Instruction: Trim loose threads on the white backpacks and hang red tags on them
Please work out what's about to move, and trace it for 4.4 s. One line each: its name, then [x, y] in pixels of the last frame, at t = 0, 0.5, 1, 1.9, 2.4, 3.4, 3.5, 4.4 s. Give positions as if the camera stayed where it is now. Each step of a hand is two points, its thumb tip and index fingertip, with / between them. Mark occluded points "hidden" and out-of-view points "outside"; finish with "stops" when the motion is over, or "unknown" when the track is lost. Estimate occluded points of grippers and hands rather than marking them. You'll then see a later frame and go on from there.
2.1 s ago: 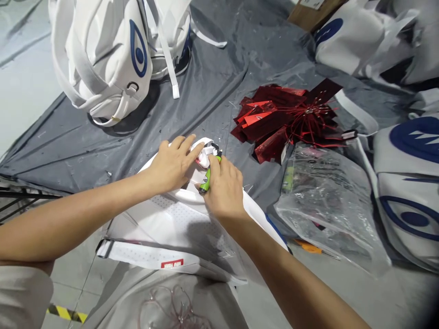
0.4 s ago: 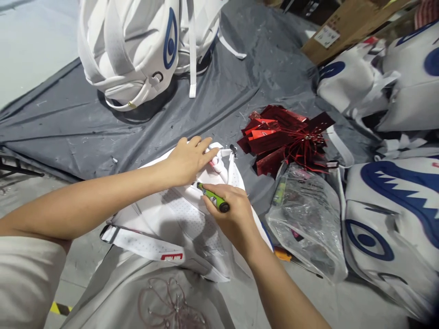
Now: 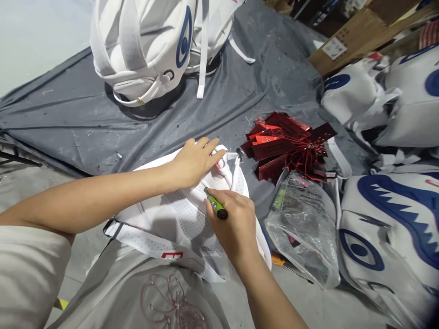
green pen-shaped thread trimmer: [216, 204] [215, 201] [211, 210] [185, 204] [181, 198] [168, 192] [170, 189] [166, 190]
white shark-face backpack: [189, 218] [191, 217] [195, 224] [194, 222] [194, 220] [194, 219] [194, 219] [189, 216]
left hand: [201, 172]/[223, 151] [202, 171]/[222, 151] [186, 188]/[224, 150] [159, 180]/[184, 136] [156, 170]/[176, 129] [157, 167]/[177, 134] stops
right hand: [209, 199]/[204, 191] [208, 199]/[205, 190] [201, 204]/[198, 197] [177, 204]/[173, 191] [174, 195]/[171, 185] [164, 189]/[158, 178] stops

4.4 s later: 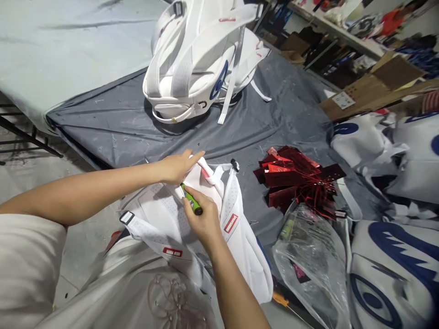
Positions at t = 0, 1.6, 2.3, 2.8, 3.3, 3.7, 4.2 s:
green pen-shaped thread trimmer: [192, 201] hidden outside [251, 255] [215, 209] [193, 193] [244, 234]
white shark-face backpack: [202, 230] [184, 211] [191, 233] [191, 233] [193, 235] [188, 226] [188, 231]
black and pink card tag: hidden hidden [272, 283] [219, 225] hidden hidden hidden
left hand: [183, 177]/[204, 154] [190, 173]/[210, 153] [260, 257]/[255, 229] [205, 226]/[201, 217] [170, 194]/[168, 176] [166, 191]/[162, 176] [169, 191]/[159, 180]
right hand: [189, 199]/[185, 189] [282, 262]/[289, 262] [287, 307]/[275, 287] [241, 236]/[232, 236] [201, 206]/[198, 207] [179, 189]/[176, 188] [225, 233]/[217, 228]

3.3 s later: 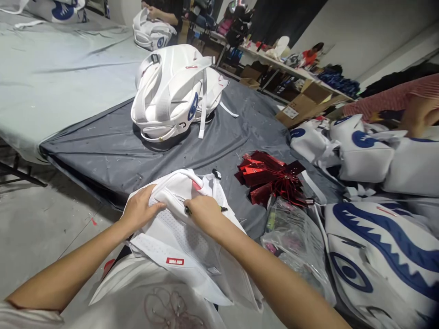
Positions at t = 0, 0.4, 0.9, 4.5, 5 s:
green pen-shaped thread trimmer: [204, 209] [184, 197] [231, 226] [320, 238] [232, 222]
white shark-face backpack: [189, 236] [185, 231] [188, 238] [397, 231] [397, 231]
white shark-face backpack: [168, 93] [168, 93] [168, 93] [176, 182] [188, 200]
left hand: [164, 202]/[161, 186] [160, 199]/[155, 187] [163, 198]/[153, 191] [203, 259]/[209, 240] [198, 282]/[205, 268]
right hand: [192, 208]/[190, 210] [171, 195]/[169, 195] [215, 228]/[208, 225] [300, 227]/[298, 213] [223, 222]/[236, 213]

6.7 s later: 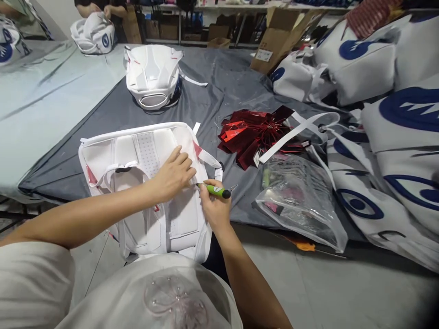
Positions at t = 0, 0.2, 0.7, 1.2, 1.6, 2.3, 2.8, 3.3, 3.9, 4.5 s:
green pen-shaped thread trimmer: [215, 190] [226, 191] [216, 182] [211, 174] [211, 174] [215, 175] stops
white shark-face backpack: [147, 190] [140, 186] [136, 180] [138, 180] [139, 177] [140, 175] [137, 175] stops
left hand: [190, 180]/[187, 173] [190, 183]/[182, 183] stops
right hand: [202, 186]/[204, 186] [204, 183]/[203, 186] [198, 176]/[199, 183] [192, 173]/[195, 181] [192, 173]/[194, 181] [195, 173]/[197, 181] stops

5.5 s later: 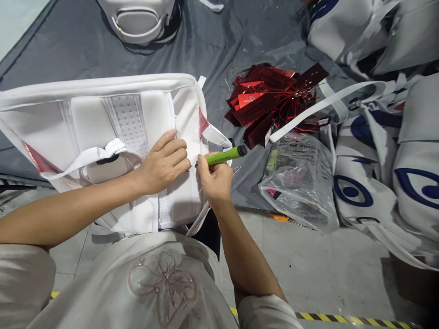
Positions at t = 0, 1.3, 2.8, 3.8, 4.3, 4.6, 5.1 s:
green pen-shaped thread trimmer: [222, 156] hidden [205, 184] [206, 193] [204, 197] [200, 197] [198, 196]
white shark-face backpack: [113, 154] outside [199, 216] [188, 210] [188, 209] stops
left hand: [185, 164]/[182, 169] [204, 268]/[193, 250] [186, 175]/[196, 139] [181, 171]/[190, 142] stops

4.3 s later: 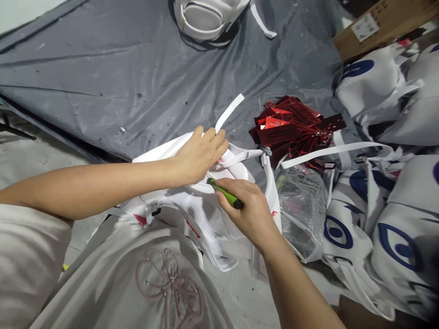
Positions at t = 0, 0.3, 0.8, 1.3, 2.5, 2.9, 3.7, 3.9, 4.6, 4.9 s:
green pen-shaped thread trimmer: [226, 194] [223, 192] [220, 191] [218, 190] [220, 196] [212, 211] [194, 200] [194, 198] [180, 189] [184, 190]
white shark-face backpack: [202, 201] [200, 199] [200, 199] [200, 200] [216, 212] [225, 234] [221, 229] [218, 226] [212, 220] [209, 220]
left hand: [209, 164]/[226, 143] [208, 163]/[225, 144] [207, 162]/[226, 143] [205, 161]/[221, 145] [196, 165]/[221, 134] [171, 176]/[209, 141] [166, 173]/[196, 133] [166, 170]/[192, 127] [161, 165]/[189, 127] [160, 164]/[189, 128]
right hand: [218, 192]/[212, 185] [216, 190]/[211, 183] [212, 189]/[208, 182] [212, 189]/[208, 182] [216, 188]/[211, 183] [206, 207]/[202, 201] [187, 199]/[182, 191] [188, 196]/[183, 187] [177, 188]/[173, 179] [177, 188]/[172, 178]

